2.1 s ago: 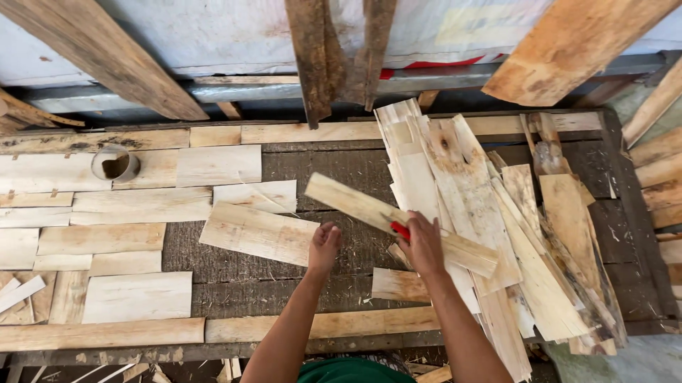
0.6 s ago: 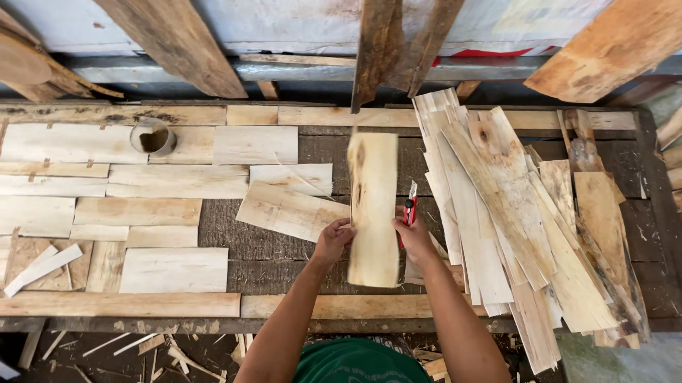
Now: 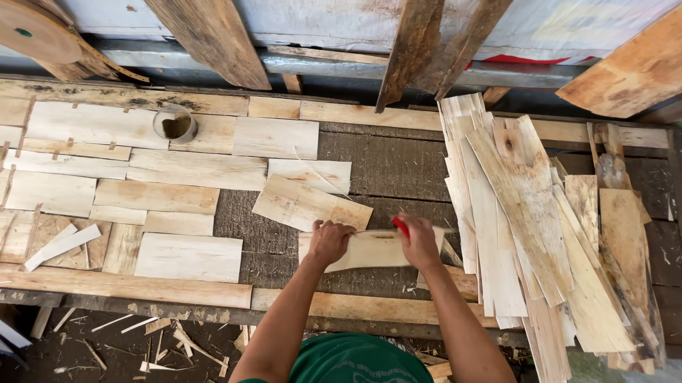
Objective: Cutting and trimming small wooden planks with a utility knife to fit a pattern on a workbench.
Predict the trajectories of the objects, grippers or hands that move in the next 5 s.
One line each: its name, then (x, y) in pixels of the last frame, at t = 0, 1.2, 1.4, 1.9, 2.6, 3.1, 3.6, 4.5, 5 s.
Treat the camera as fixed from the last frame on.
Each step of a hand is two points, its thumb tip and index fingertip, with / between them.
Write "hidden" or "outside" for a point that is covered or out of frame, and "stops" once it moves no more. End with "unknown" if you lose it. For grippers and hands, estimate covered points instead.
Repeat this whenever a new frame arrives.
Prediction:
red utility knife: (401, 226) (355, 187) (355, 187) (358, 181) (361, 176) (360, 175) (357, 175) (312, 159) (317, 156)
wavy-edged pale plank with dark knot: (371, 248) (350, 263) stops
tan rectangular plank: (311, 209) (303, 216) (303, 218) (305, 217) (304, 222) stops
left hand: (347, 232)/(354, 231) (310, 201)/(303, 189) (311, 201)/(301, 185) (313, 201)/(303, 184) (311, 202)/(300, 187) (310, 205)/(299, 188) (309, 204)/(299, 187) stops
right hand: (398, 231)/(399, 218) (352, 191)/(355, 179) (353, 191)/(356, 179) (355, 187)/(356, 181) (349, 185)/(357, 182) (348, 184)/(355, 182) (348, 183)/(353, 181) (318, 168)/(316, 153) (322, 166)/(322, 153)

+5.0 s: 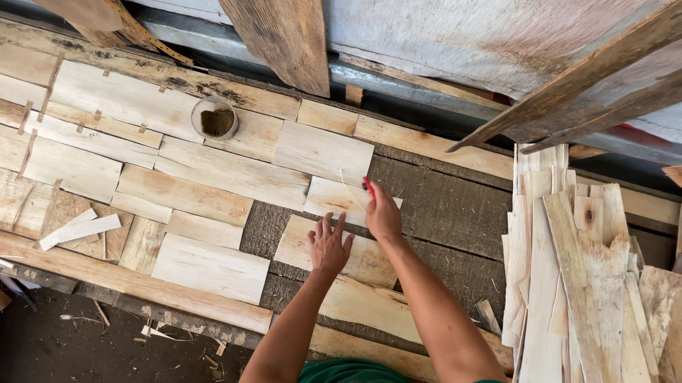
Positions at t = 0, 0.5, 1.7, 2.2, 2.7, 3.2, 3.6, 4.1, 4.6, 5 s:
red utility knife: (369, 188) (412, 208) (417, 210) (447, 267) (463, 298) (442, 303) (436, 291) (413, 256) (452, 238) (484, 232)
wavy-edged pale plank with dark knot: (378, 311) (378, 311) (378, 311) (378, 311) (390, 315) (391, 321) (390, 321) (386, 317) (400, 312) (400, 312)
tan rectangular plank: (336, 252) (337, 250) (337, 252) (343, 248) (343, 248) (343, 248) (343, 248) (343, 249) (366, 230) (398, 219)
left hand: (352, 235)/(342, 213) (351, 237)/(343, 215) (350, 239)/(343, 217) (330, 258)/(325, 254) (325, 278)/(320, 274) (327, 276)/(328, 276) (329, 274)/(324, 276) (331, 276)/(324, 273) (313, 255)/(318, 253) (342, 223)/(343, 223)
right hand: (373, 201)/(374, 184) (409, 215)/(411, 208) (412, 219)/(412, 213) (438, 276)/(448, 282) (454, 307)/(464, 307) (439, 311)/(445, 309) (434, 298)/(440, 297) (396, 264)/(407, 262) (429, 244)/(437, 245) (464, 233)/(468, 226)

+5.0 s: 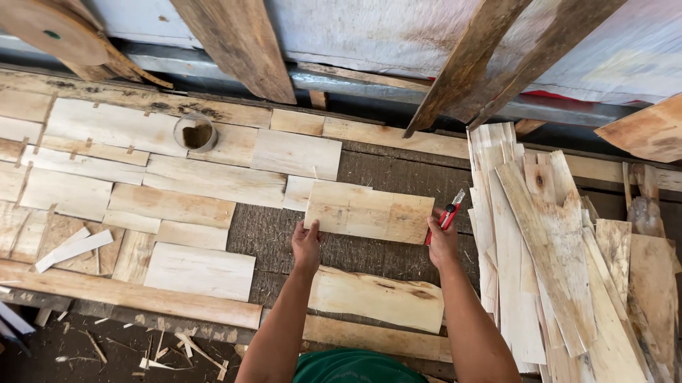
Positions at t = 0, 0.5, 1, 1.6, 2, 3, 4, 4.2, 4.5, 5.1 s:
red utility knife: (448, 215) (450, 200) (452, 191) (461, 194) (461, 185) (453, 182) (478, 217) (467, 244) (478, 270) (543, 292)
tan rectangular plank: (369, 213) (382, 247) (384, 219) (398, 181) (398, 172) (396, 171) (412, 187) (403, 209) (396, 231) (493, 260)
left hand: (315, 221)/(316, 221) (304, 206)/(321, 215) (361, 214)/(363, 220) (364, 197)/(361, 203) (357, 200)/(345, 179) (354, 199)/(342, 180) (362, 199)/(345, 189) (377, 218)/(373, 223) (377, 232)/(377, 235) (481, 255)/(484, 259)
right hand: (430, 218)/(433, 211) (436, 208)/(434, 203) (438, 193)/(434, 189) (442, 198)/(447, 193) (443, 189)/(448, 185) (443, 188)/(448, 184) (465, 216)/(468, 215) (456, 242)/(458, 242) (463, 269)/(463, 269) (535, 294)/(539, 292)

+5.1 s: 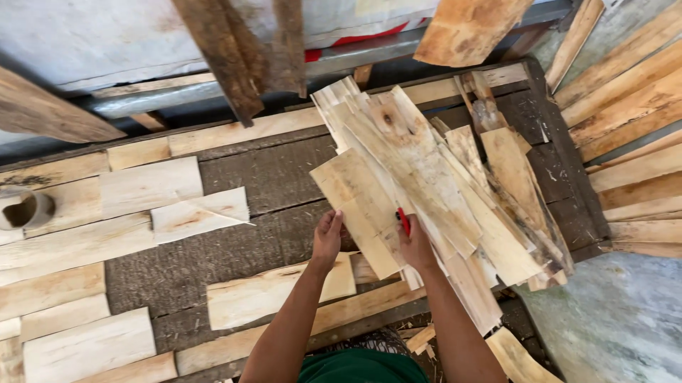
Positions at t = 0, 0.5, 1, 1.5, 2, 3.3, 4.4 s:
red utility knife: (404, 221) (490, 191) (446, 208) (488, 195) (447, 204) (346, 207) (323, 200)
long narrow streaked plank: (406, 181) (406, 181) (413, 191) (445, 145) (449, 169) stops
tan rectangular plank: (361, 213) (447, 184) (477, 180) stops
long wide pale plank: (368, 162) (368, 162) (368, 162) (404, 206) (385, 197) (263, 224) (271, 180)
wide mottled plank with pointed tip: (434, 167) (434, 167) (434, 167) (431, 171) (415, 138) stops
left hand: (339, 214)/(347, 216) (409, 214)/(404, 208) (421, 208)/(419, 197) (405, 218)/(390, 205) (383, 213)/(380, 213) (269, 236)/(269, 234) (225, 224)/(221, 215)
right hand: (398, 226)/(403, 223) (485, 197)/(492, 194) (438, 223)/(452, 208) (478, 203)/(494, 195) (446, 210)/(451, 201) (338, 210)/(342, 208) (311, 192)/(311, 193)

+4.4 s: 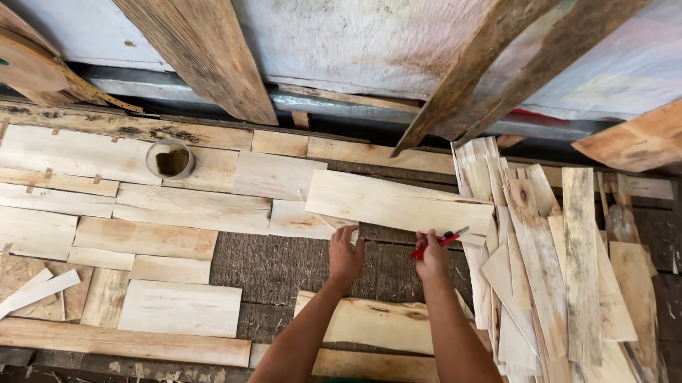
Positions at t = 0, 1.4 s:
red utility knife: (441, 242) (465, 226)
long wide pale plank: (400, 205) (408, 184)
left hand: (361, 238)/(357, 227) (358, 222)/(351, 194)
right hand: (432, 230)/(430, 231) (468, 212)/(465, 211)

